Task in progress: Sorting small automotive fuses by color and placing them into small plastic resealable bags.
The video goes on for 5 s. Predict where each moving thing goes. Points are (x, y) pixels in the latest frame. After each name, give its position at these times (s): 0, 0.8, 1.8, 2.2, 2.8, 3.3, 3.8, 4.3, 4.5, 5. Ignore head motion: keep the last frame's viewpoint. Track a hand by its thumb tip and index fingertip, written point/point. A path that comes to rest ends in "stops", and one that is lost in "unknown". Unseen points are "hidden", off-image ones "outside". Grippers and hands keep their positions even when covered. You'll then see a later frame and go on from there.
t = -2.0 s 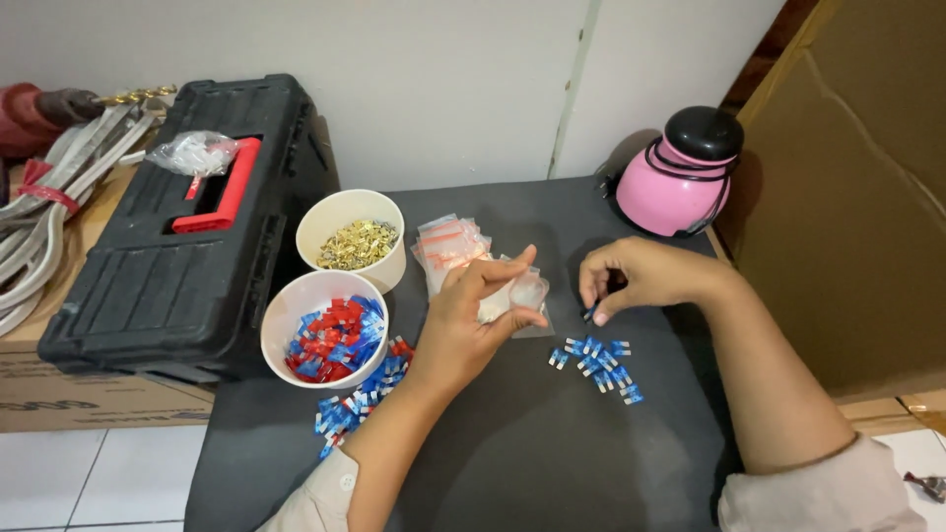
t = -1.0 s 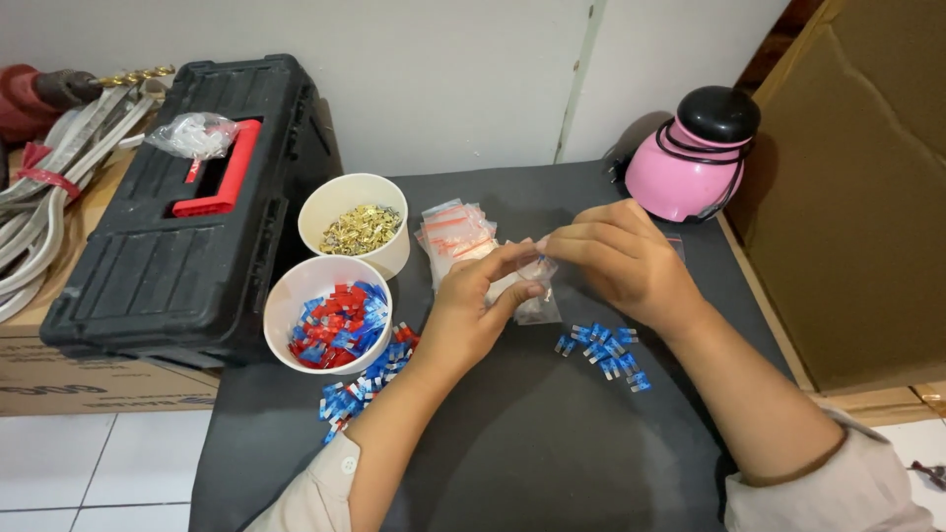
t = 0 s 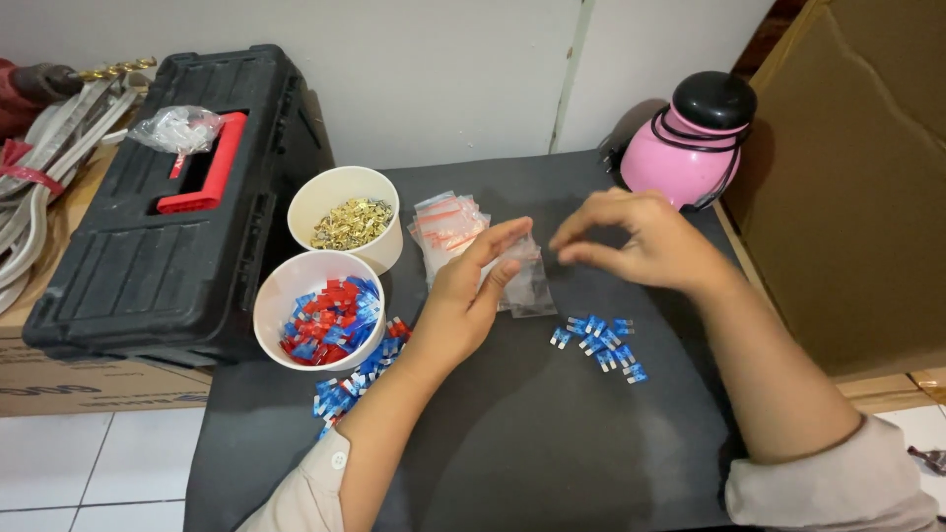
small clear resealable bag: (517, 266) (521, 273) (527, 284) (519, 268) (516, 261) (527, 274) (524, 284) (526, 276) stops
blue blade fuse: (576, 327) (576, 324) (533, 253) hidden hidden hidden hidden hidden hidden hidden
blue blade fuse: (560, 337) (560, 337) (560, 337) (560, 337) (559, 340) (547, 236) hidden hidden hidden hidden
blue blade fuse: hidden hidden hidden hidden hidden (600, 324) (600, 324) (600, 324) (598, 327) (565, 238)
left hand: (515, 259)/(526, 219) (525, 263)/(531, 228) (530, 266)/(530, 247) (519, 256)/(524, 235) (514, 253)/(515, 228) (534, 267)/(538, 242) (533, 268)/(542, 245) (519, 255)/(538, 230) (514, 252)/(530, 223) (525, 264)/(524, 233)
right hand: (558, 255)/(558, 248) (565, 329)/(566, 308) (541, 246)/(532, 236) (558, 260)/(557, 249) (559, 346)/(558, 335) (556, 226)/(542, 224) (546, 248)/(537, 246) (606, 327)/(587, 303) (603, 333)/(588, 315) (571, 237)/(568, 230)

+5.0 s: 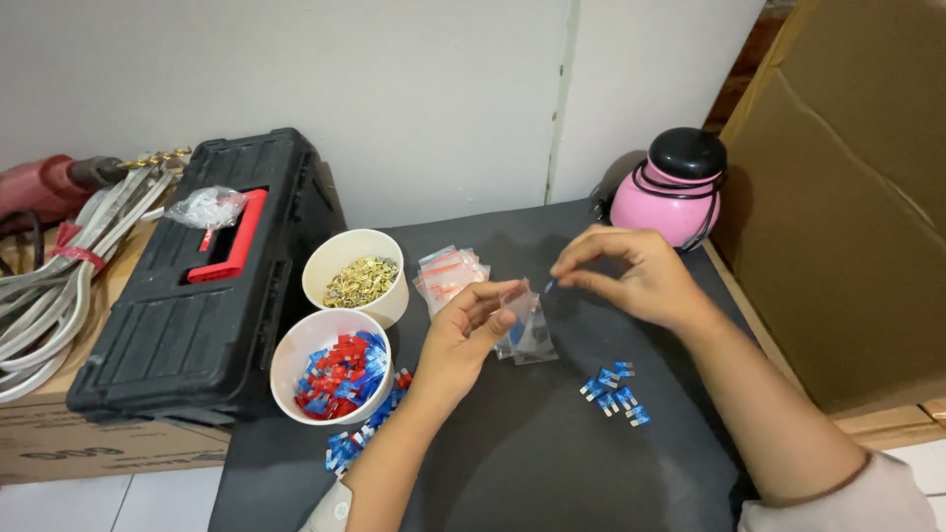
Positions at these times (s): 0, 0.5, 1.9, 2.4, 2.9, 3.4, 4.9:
small clear resealable bag: (519, 318) (522, 333) (519, 321) (522, 326) (522, 317) (509, 309) (529, 341)
blue blade fuse: hidden hidden (595, 342) (521, 299) hidden hidden hidden
left hand: (518, 310)/(518, 281) (529, 321)/(529, 300) (519, 307)/(529, 286) (523, 310)/(526, 289) (509, 298)/(524, 277) (500, 293)/(509, 267) (537, 330)/(544, 301)
right hand: (560, 282)/(556, 276) (542, 289)/(529, 303) (598, 349)/(593, 335) (533, 297)/(526, 293) (564, 328)/(555, 311) (595, 370)/(588, 355) (590, 391)/(572, 365)

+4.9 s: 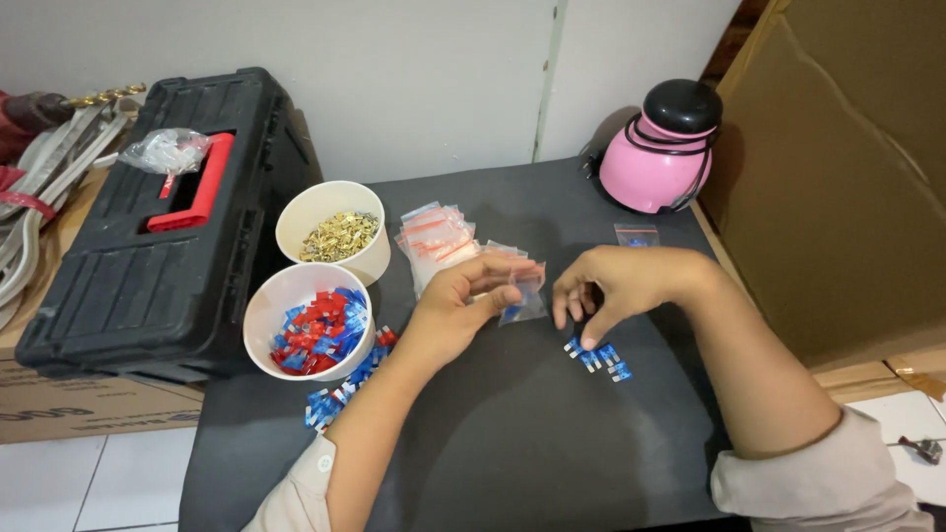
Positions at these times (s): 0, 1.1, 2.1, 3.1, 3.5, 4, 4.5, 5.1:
small clear resealable bag: (520, 300) (515, 311) (523, 272) (503, 266) (510, 291) (498, 276) (513, 281) (523, 323)
blue blade fuse: (573, 347) (525, 283) hidden hidden hidden hidden hidden hidden
left hand: (529, 288)/(536, 259) (532, 291)/(533, 268) (523, 275)/(516, 233) (528, 297)/(509, 273) (512, 279)/(515, 283) (524, 295)/(514, 285) (511, 264)/(518, 245) (526, 320)/(537, 273)
right hand: (579, 351)/(561, 326) (541, 278)/(527, 281) (535, 236)/(532, 234) (509, 263)/(512, 240) (520, 269)/(526, 261) (511, 271)/(517, 260) (520, 257)/(519, 249) (522, 287)/(518, 287)

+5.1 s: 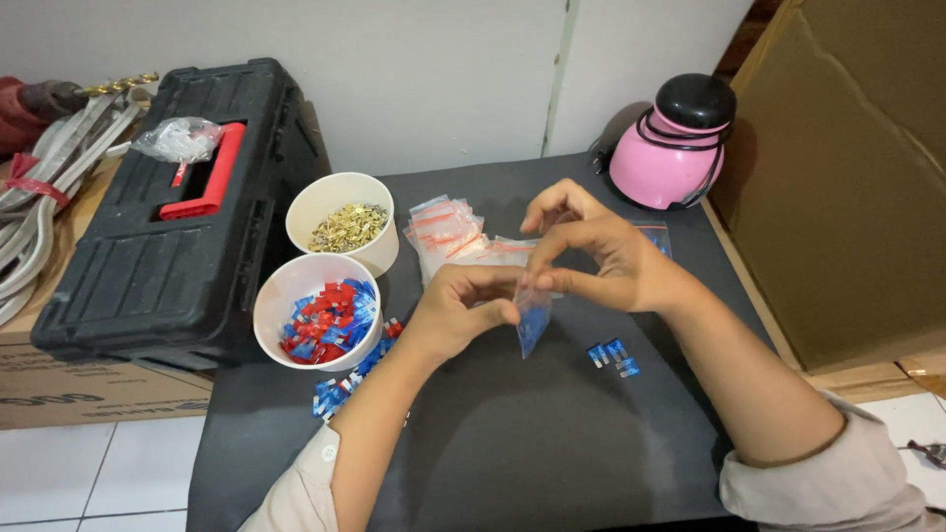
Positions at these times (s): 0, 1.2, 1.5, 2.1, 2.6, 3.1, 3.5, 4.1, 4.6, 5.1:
small clear resealable bag: (531, 318) (528, 296) (539, 301) (541, 303) (514, 270) (519, 294) (525, 310) (525, 282) (503, 255) (511, 280)
blue blade fuse: (597, 356) (580, 301) (552, 264) hidden hidden hidden hidden hidden hidden hidden
blue blade fuse: (615, 350) (615, 350) (615, 350) (615, 350) (599, 341) (563, 266) (537, 274) hidden hidden hidden
blue blade fuse: (627, 366) (627, 366) (627, 366) (627, 366) (627, 366) (627, 366) (627, 366) (576, 353) (542, 344) (542, 272)
left hand: (534, 314)/(545, 268) (535, 283)/(532, 251) (542, 294)/(543, 266) (541, 296)/(545, 272) (483, 248)/(521, 231) (529, 275)/(539, 252) (537, 283)/(538, 288) (522, 268)/(540, 248) (468, 238)/(504, 220) (514, 259)/(528, 241)
right hand: (530, 281)/(526, 281) (585, 304)/(582, 293) (557, 268)/(557, 256) (564, 278)/(552, 280) (604, 348)/(587, 324) (571, 269)/(565, 258) (543, 273)/(541, 267) (635, 380)/(624, 347) (548, 366)/(531, 331) (542, 269)/(538, 250)

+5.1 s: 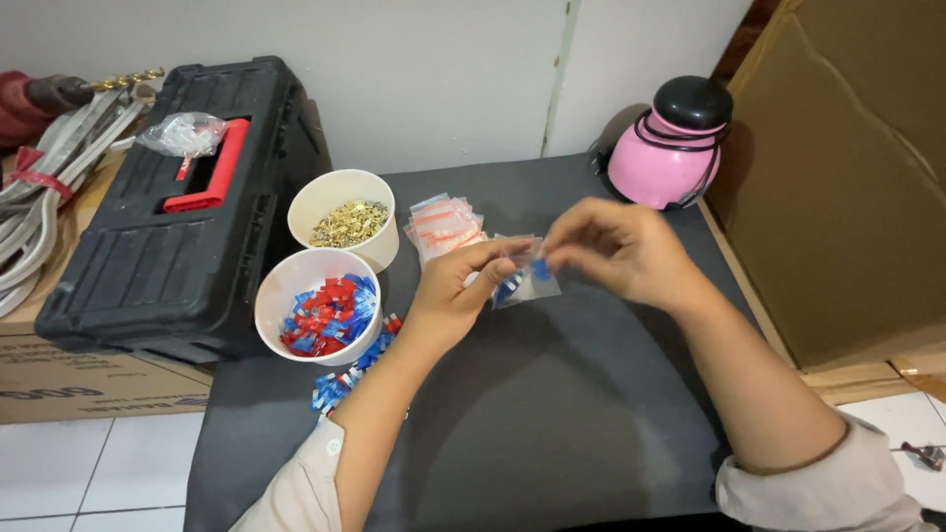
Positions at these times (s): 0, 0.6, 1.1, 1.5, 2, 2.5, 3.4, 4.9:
small clear resealable bag: (510, 278) (504, 268) (508, 273) (518, 286) (523, 257) (514, 248) (501, 239) (527, 232)
blue blade fuse: (541, 269) (546, 337) (528, 280) (530, 267) hidden hidden hidden hidden
left hand: (513, 257)/(528, 240) (496, 241)/(516, 232) (501, 245)/(524, 238) (526, 262)/(538, 270) (530, 284)/(523, 243) (521, 273)/(510, 246) (510, 257)/(484, 241) (531, 274)/(508, 221)
right hand: (541, 266)/(537, 248) (545, 336)/(538, 315) (534, 285)/(531, 273) (537, 259)/(530, 257) (543, 241)/(543, 243) (529, 234)/(538, 196) (503, 281)/(511, 211) (556, 207)/(548, 206)

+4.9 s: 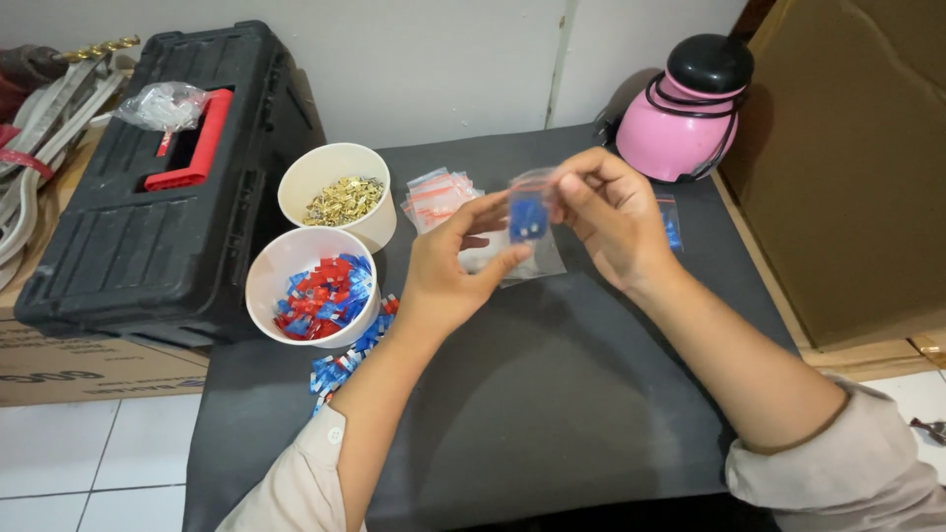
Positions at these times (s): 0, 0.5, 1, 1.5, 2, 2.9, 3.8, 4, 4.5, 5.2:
small clear resealable bag: (529, 207) (511, 226) (513, 239) (510, 241) (515, 249) (513, 240) (547, 202) (601, 215) (649, 212) (642, 216)
left hand: (534, 252)/(509, 195) (514, 232)/(503, 205) (501, 218)/(499, 217) (513, 227)/(505, 229) (507, 237)/(503, 234) (504, 225)/(492, 230) (509, 224)/(482, 173) (579, 265)/(583, 216) (669, 267)/(656, 192) (672, 288)/(658, 211)
right hand: (560, 178)/(552, 178) (534, 200)/(532, 192) (527, 208)/(531, 206) (524, 225)/(528, 226) (524, 234)/(523, 232) (527, 224)/(534, 225) (555, 212)/(571, 162) (610, 216)/(616, 177) (655, 195)/(648, 184) (698, 228)/(722, 199)

